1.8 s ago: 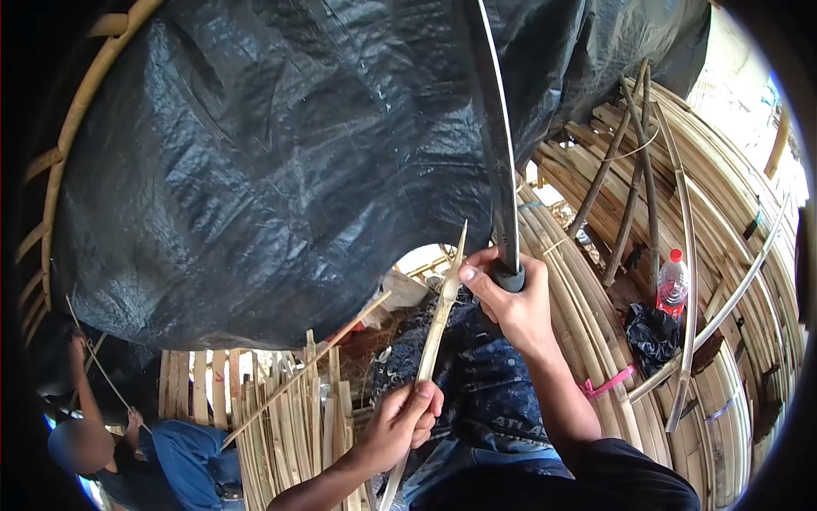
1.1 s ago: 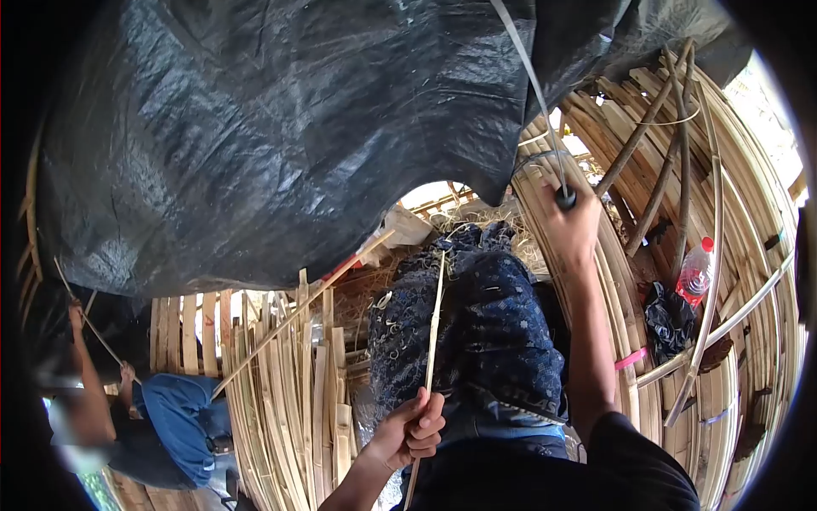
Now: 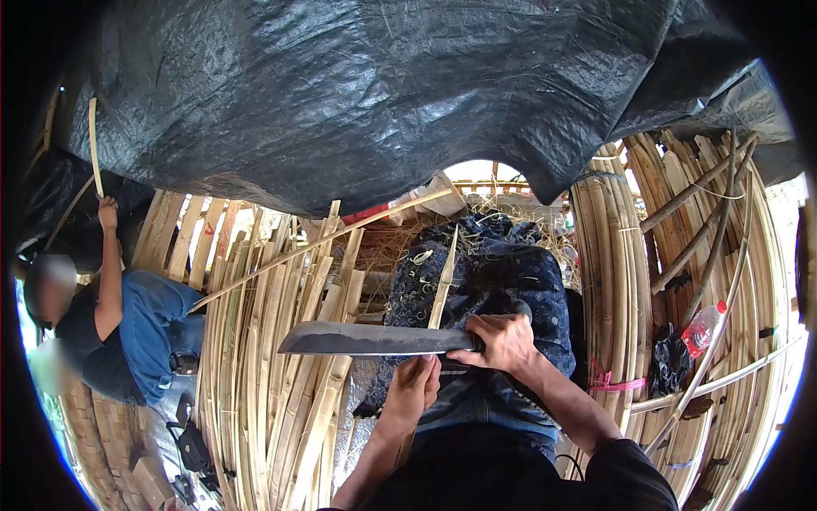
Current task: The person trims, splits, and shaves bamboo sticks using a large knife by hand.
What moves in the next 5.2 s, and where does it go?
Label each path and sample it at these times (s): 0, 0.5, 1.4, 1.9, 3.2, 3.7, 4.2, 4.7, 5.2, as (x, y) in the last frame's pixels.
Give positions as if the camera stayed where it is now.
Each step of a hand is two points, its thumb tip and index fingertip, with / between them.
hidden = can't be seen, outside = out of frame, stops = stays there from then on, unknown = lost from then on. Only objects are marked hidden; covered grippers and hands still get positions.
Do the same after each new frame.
large knife (machete): (396, 340) (423, 310) (402, 344) (419, 288) (432, 313) (440, 299) (439, 286) (414, 326) (446, 268)
pointed bamboo strip: (431, 330) (440, 340) (448, 338) (450, 345) (463, 350) (463, 346) (468, 351) (475, 355) (484, 360)
left hand: (430, 353)/(432, 378) (437, 356)/(438, 382) (442, 360)/(445, 385) (448, 363)/(447, 388) (458, 373)/(460, 395) (459, 372)/(464, 395) (454, 381)/(455, 399) (462, 369)/(473, 389) (471, 388)/(466, 419)
right hand: (447, 355)/(482, 335) (474, 322)/(506, 300) (454, 355)/(486, 334) (474, 326)/(505, 310) (485, 343)/(513, 327) (498, 342)/(519, 329) (497, 336)/(514, 327) (483, 361)/(513, 344) (504, 332)/(527, 319)

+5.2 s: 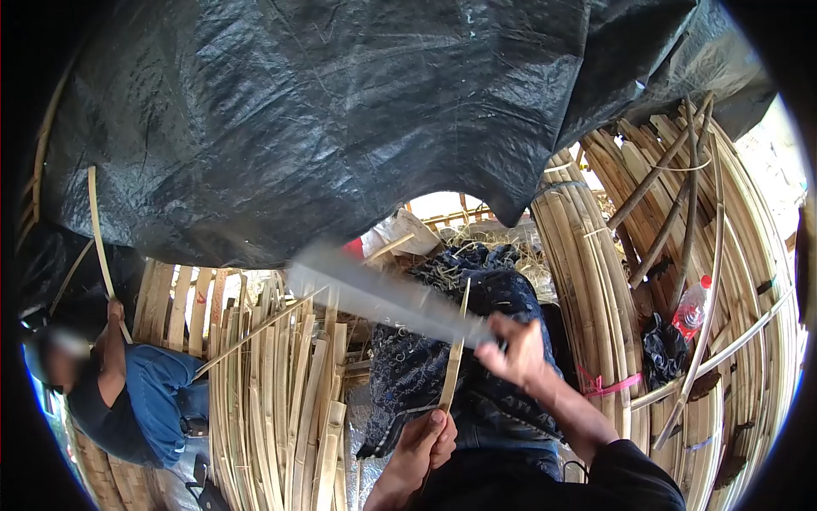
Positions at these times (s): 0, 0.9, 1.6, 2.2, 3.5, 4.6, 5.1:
large knife (machete): (402, 304) (386, 362) (390, 386) (392, 343) (545, 205) (523, 189) (520, 199)
left hand: (439, 411)/(441, 440) (432, 408)/(431, 439) (431, 407)/(428, 439) (437, 408)/(435, 440) (431, 395)/(460, 407) (440, 407)/(445, 388) (416, 434)/(424, 452)
right hand: (464, 355)/(490, 339) (459, 374)/(481, 346) (459, 385)/(484, 354) (464, 359)/(490, 336) (517, 304)/(489, 310) (463, 305)/(471, 316) (474, 276)/(481, 288)

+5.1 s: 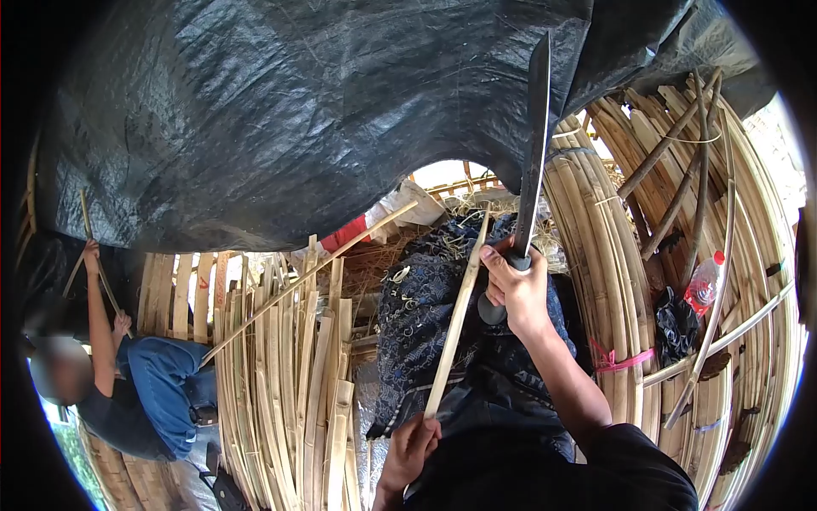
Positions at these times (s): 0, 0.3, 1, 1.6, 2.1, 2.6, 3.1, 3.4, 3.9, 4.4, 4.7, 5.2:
large knife (machete): (534, 166) (515, 179) (645, 132) (498, 209) (386, 310) (397, 311) (391, 306) (361, 349) (387, 403) (454, 195) (405, 302) (386, 407)
pointed bamboo strip: (448, 355) (420, 341) (418, 325) (439, 325) (430, 310) (412, 319) (440, 305) (412, 304) (431, 295) (419, 313) (439, 304) (440, 314)
left hand: (429, 418)/(437, 435) (420, 394)/(431, 415) (414, 387)/(429, 400) (433, 384)/(446, 388) (417, 389)/(431, 413) (412, 402)/(417, 432) (429, 397)/(445, 387) (408, 374)/(432, 375) (433, 394)/(442, 403) (409, 408)/(424, 428) (431, 391)/(448, 405) (434, 398)/(443, 413)
right hand: (486, 249)/(493, 262) (473, 279)/(479, 289) (641, 212)/(649, 232) (444, 304)/(456, 320) (444, 360)/(456, 343) (456, 315)/(488, 292) (458, 343)/(471, 329) (438, 371)/(460, 341) (448, 392)/(476, 346) (503, 242)/(525, 240) (478, 339)/(489, 320) (445, 397)/(474, 356)

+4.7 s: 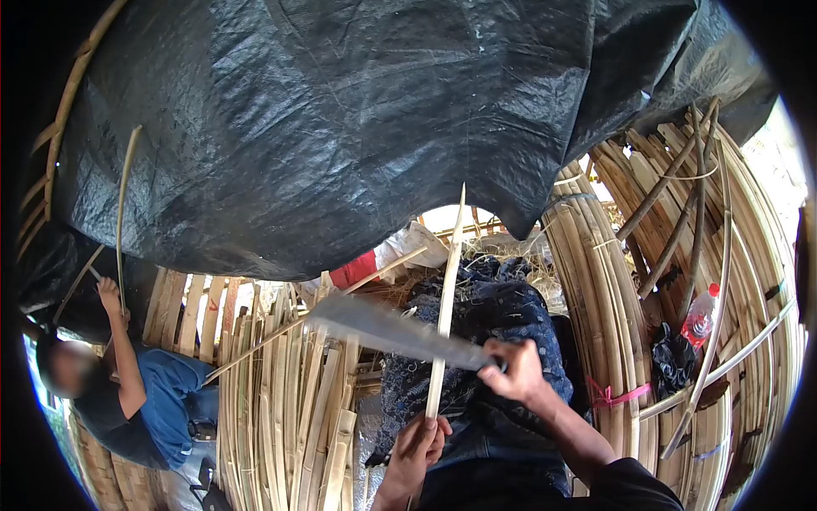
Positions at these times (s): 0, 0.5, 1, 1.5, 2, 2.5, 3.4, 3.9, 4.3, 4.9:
large knife (machete): (411, 336) (388, 431) (481, 231) (375, 411) (401, 393) (438, 341) (502, 180) (352, 423) (372, 416) (451, 257)
pointed bamboo strip: (442, 339) (443, 348) (418, 363) (430, 352) (430, 360) (427, 372) (410, 358) (402, 350) (414, 359) (388, 359)
left hand: (430, 418)/(446, 432) (433, 424)/(441, 439) (413, 433)/(422, 453) (428, 420)/(434, 430) (425, 423)/(435, 443) (417, 433)/(426, 452) unknown
right hand: (476, 371)/(487, 355) (444, 425)/(472, 387) (516, 285)/(530, 280) (435, 425)/(466, 397) (455, 392)/(481, 360) (480, 345)/(503, 320) (508, 263)/(491, 297) (408, 433)/(441, 407) (428, 413)/(458, 378) (481, 331)/(478, 354)

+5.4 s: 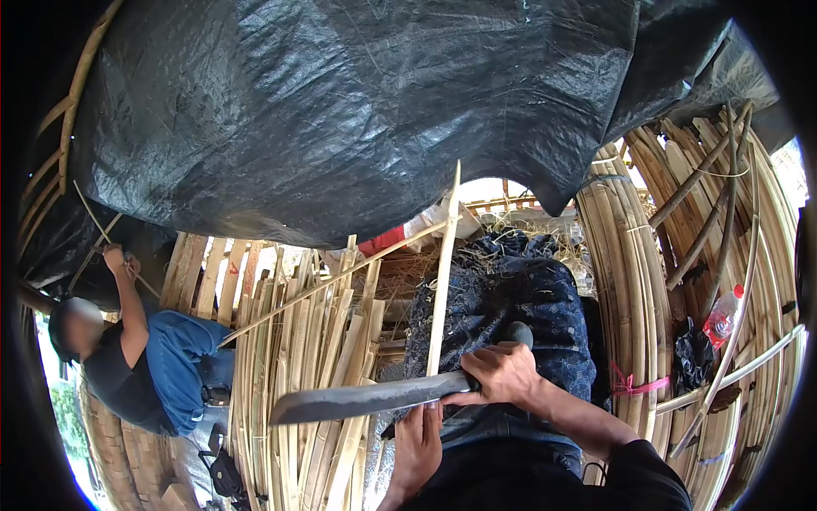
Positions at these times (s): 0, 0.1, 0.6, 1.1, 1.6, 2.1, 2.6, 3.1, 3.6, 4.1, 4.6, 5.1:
large knife (machete): (389, 396) (395, 397) (407, 363) (425, 311) (423, 338) (426, 325) (441, 304) (428, 330) (472, 212) (442, 276) (434, 347) (433, 366)
pointed bamboo strip: (437, 330) (441, 330) (446, 334) (457, 339) (464, 322) (457, 330) (469, 328) (473, 321) (464, 328) (465, 318) (480, 318) (479, 322)
left hand: (433, 401)/(439, 403) (430, 405)/(439, 414) (437, 405)/(447, 423) (434, 419)/(444, 432) (440, 416)/(443, 434) (444, 409)/(448, 439) (448, 406)/(454, 432) (446, 405)/(455, 432) (439, 418)/(452, 431) (439, 410)/(444, 429) (453, 409)/(457, 412) (453, 409)/(454, 409)
right hand: (445, 399)/(480, 368) (453, 393)/(484, 359) (462, 372)/(492, 345) (494, 334)/(524, 316) (487, 352)/(523, 321) (487, 349)/(528, 323) (494, 340)/(534, 316) (488, 344)/(526, 316) (522, 269)/(560, 261) (507, 309)/(546, 292) (493, 357)/(530, 327) (488, 371)/(526, 339)

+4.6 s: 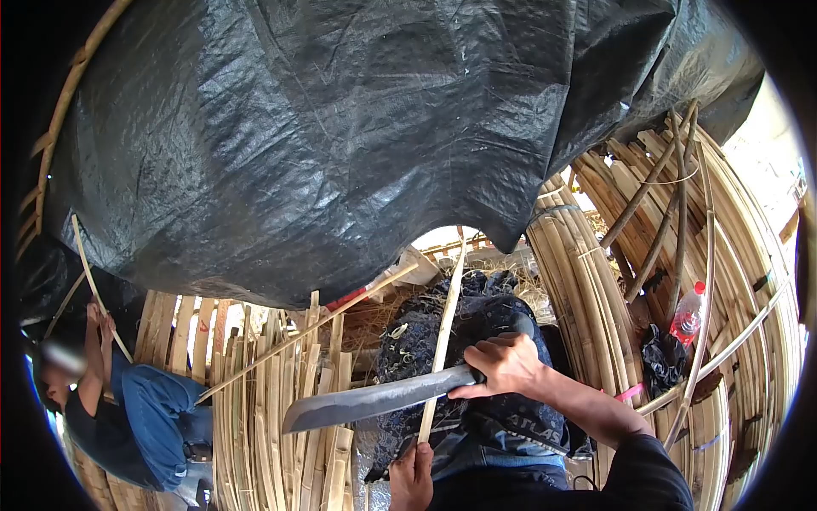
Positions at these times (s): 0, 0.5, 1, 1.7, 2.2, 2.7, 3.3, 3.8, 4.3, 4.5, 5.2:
large knife (machete): (398, 395) (399, 411) (400, 416) (501, 237) (491, 219) (478, 210) (383, 357) (522, 180) (356, 380) (357, 385) (385, 380)
pointed bamboo strip: (438, 364) (438, 367) (431, 368) (424, 368) (437, 371) (437, 369) (443, 362) (412, 382) (427, 387) (426, 386) (442, 384)
left hand: (423, 448)/(429, 450) (424, 448)/(426, 448) (419, 446)/(428, 458) (412, 452)/(424, 469) (424, 459)/(435, 455) (443, 389)/(459, 391) (448, 383)/(451, 387) (413, 408)/(427, 426) (426, 401)/(440, 410) (428, 393)/(447, 397) (443, 373)/(454, 392)
right hand: (454, 398)/(486, 366) (451, 411)/(484, 377) (449, 413)/(477, 381) (478, 329)/(464, 341) (450, 319)/(451, 320) (454, 329)/(453, 334) (451, 372)/(490, 344) (534, 269)/(531, 286) (435, 396)/(463, 369) (439, 401)/(470, 367) (458, 374)/(489, 332)

